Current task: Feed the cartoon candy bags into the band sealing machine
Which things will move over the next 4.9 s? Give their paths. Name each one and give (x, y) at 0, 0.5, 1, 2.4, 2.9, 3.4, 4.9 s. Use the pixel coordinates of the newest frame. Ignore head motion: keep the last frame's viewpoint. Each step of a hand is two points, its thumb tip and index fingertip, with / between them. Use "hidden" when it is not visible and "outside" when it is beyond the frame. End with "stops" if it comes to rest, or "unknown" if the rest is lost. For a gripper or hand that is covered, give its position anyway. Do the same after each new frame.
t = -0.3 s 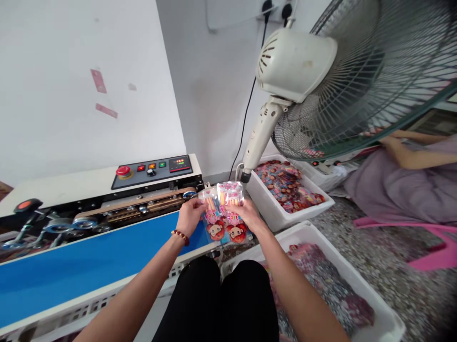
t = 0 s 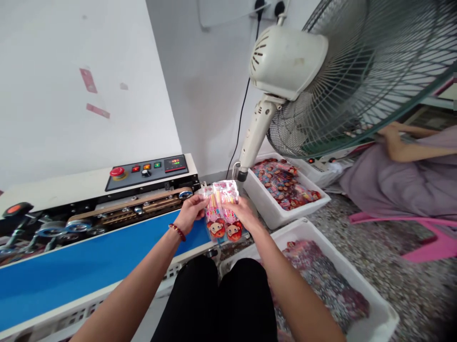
cartoon candy bag: (214, 215) (216, 215) (213, 212) (14, 275) (14, 275) hidden hidden
cartoon candy bag: hidden hidden hidden (204, 221) (205, 221) (208, 213) (34, 274)
left hand: (212, 199)/(205, 204) (216, 198)/(209, 204) (208, 203)/(203, 209) (209, 204)/(206, 206) (207, 207)/(204, 209) (202, 205)/(201, 211) (187, 207)/(186, 213)

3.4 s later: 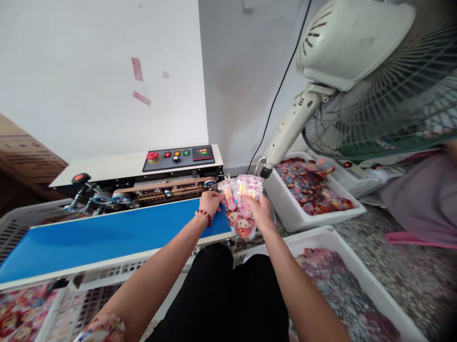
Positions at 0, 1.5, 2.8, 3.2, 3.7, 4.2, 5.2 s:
bunch of cartoon candy bags: (246, 206) (247, 209) (243, 210) (245, 212) (247, 212) (241, 215) (240, 214)
cartoon candy bag: (231, 204) (93, 230) hidden hidden hidden hidden hidden
cartoon candy bag: hidden (220, 206) (69, 234) hidden hidden hidden hidden
cartoon candy bag: hidden hidden hidden (234, 210) (207, 208) (150, 220) (150, 220)
left hand: (224, 195)/(224, 201) (210, 195)/(209, 201) (225, 197)/(225, 202) (229, 197)/(229, 200) (198, 201)/(196, 201) (231, 196)/(230, 202) (229, 202)/(228, 204)
right hand: (246, 196)/(247, 192) (246, 199)/(245, 197) (239, 198)/(238, 199) (245, 198)/(244, 200) (243, 199)/(244, 200) (242, 198)/(242, 201) (235, 196)/(236, 198)

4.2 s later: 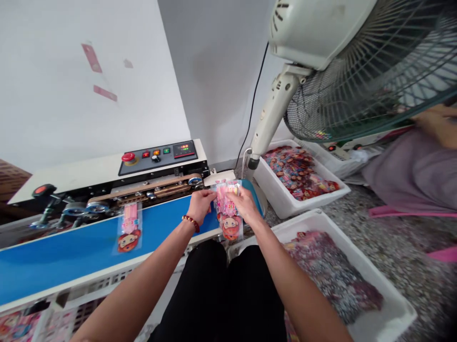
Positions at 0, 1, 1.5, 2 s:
left hand: (218, 192)/(217, 198) (215, 198)/(215, 200) (219, 193)/(215, 199) (209, 190)/(207, 197)

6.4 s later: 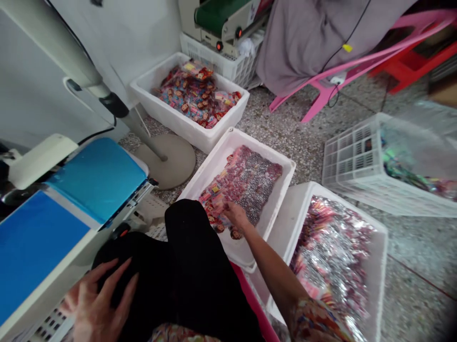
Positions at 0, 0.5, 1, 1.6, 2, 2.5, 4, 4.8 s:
bunch of cartoon candy bags: (225, 215) (158, 180) (84, 164) (82, 162) (85, 165) (83, 168) (83, 186) (85, 179)
cartoon candy bag: hidden hidden hidden (83, 186) (72, 196) (34, 224) hidden hidden
right hand: (225, 210)/(224, 208) (155, 166)/(163, 158) (61, 169)/(75, 158) (52, 172)/(70, 161) (59, 170)/(76, 160) (55, 174)/(73, 162) (71, 192)/(82, 173) (61, 182)/(78, 166)

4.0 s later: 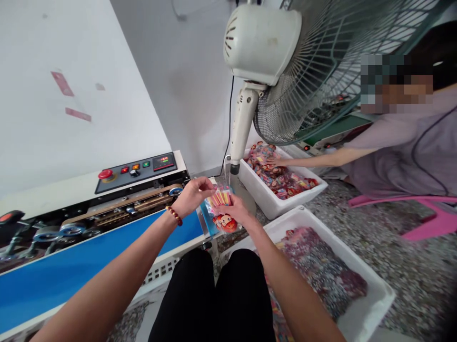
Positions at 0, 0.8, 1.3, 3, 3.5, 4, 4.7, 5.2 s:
bunch of cartoon candy bags: (222, 209) (223, 205) (224, 203) hidden (216, 206) (220, 205) (225, 199) (211, 206)
cartoon candy bag: hidden hidden (208, 209) (24, 278) hidden hidden hidden hidden
cartoon candy bag: hidden hidden hidden (174, 218) (103, 249) (103, 249) hidden hidden
cartoon candy bag: hidden hidden hidden hidden (202, 213) (181, 213) (80, 256) (80, 256)
cartoon candy bag: hidden hidden hidden hidden hidden hidden (192, 208) outside
left hand: (215, 190)/(211, 191) (210, 194)/(207, 191) (202, 197)/(201, 200) (169, 208)/(168, 211) (200, 200)/(201, 205) (173, 204)/(172, 208) (192, 198)/(190, 202) (177, 208)/(174, 206)
right hand: (214, 208)/(217, 200) (216, 202)/(219, 196) (218, 197)/(220, 195) unknown

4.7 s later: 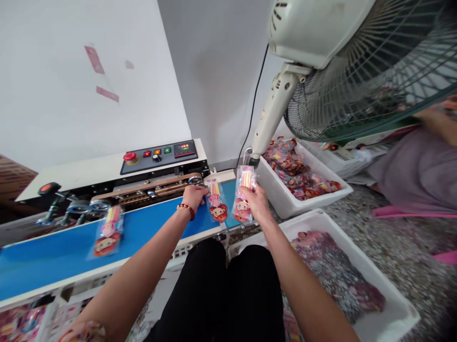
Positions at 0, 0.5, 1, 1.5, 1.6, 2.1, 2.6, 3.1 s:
bunch of cartoon candy bags: (244, 194) (229, 199) (233, 198) (238, 194) (235, 195) (212, 202) (179, 206) (179, 206)
cartoon candy bag: (216, 200) (15, 255) (15, 255) (15, 255) (15, 255) hidden hidden hidden
cartoon candy bag: hidden hidden (220, 197) (217, 193) (210, 197) (172, 225) (177, 238) (208, 216)
left hand: (210, 189)/(208, 193) (196, 197)/(192, 195) (214, 186)/(214, 188) (210, 188)/(210, 189) (200, 194)/(200, 194) (160, 225)/(161, 223) (162, 234)/(166, 234) (200, 203)/(200, 208)
right hand: (240, 187)/(239, 188) (221, 195)/(224, 192) (229, 187)/(227, 185) (239, 181)/(234, 182) (236, 183)/(232, 187) (210, 191)/(211, 188) (196, 197)/(197, 196) (207, 206)/(211, 209)

